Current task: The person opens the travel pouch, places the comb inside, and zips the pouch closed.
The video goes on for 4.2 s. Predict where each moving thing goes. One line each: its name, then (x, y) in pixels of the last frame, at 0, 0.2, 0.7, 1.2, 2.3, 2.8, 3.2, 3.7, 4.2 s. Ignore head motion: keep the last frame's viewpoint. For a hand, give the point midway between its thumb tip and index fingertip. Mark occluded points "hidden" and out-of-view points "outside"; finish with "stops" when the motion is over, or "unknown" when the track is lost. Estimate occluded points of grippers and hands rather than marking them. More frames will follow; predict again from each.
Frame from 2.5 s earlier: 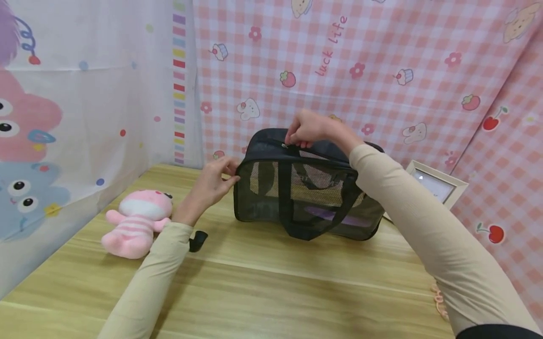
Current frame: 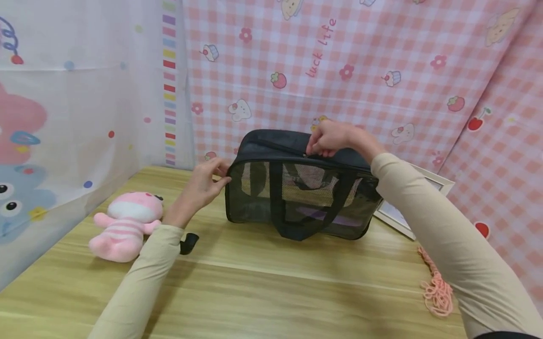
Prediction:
right hand: (307, 152) (308, 152) (313, 153) (325, 155) (337, 158) (339, 159) (342, 161) (348, 162) (350, 163)

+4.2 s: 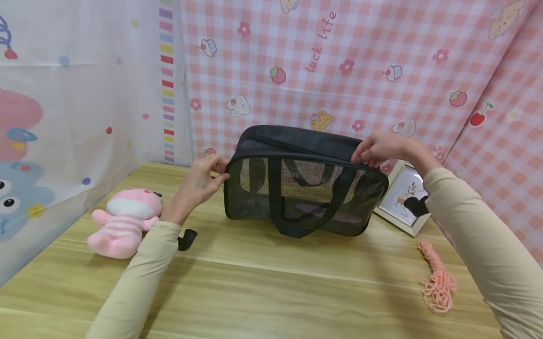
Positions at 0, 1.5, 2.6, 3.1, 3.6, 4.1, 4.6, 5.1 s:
right hand: (350, 160) (374, 165) (382, 171) (382, 172) (384, 175) (384, 176) stops

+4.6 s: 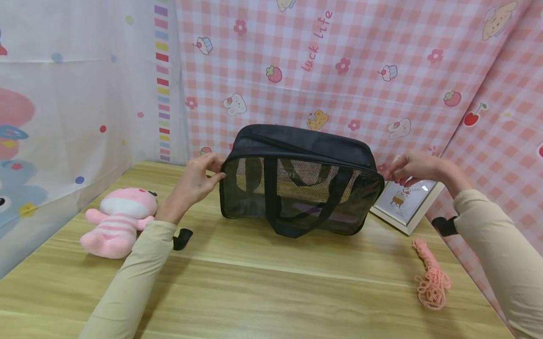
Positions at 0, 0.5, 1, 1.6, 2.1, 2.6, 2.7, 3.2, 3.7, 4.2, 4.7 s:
right hand: (381, 177) (381, 178) (381, 180) (380, 182) (380, 184) (379, 185) (379, 185) (378, 188) (377, 190) (375, 191) (373, 193)

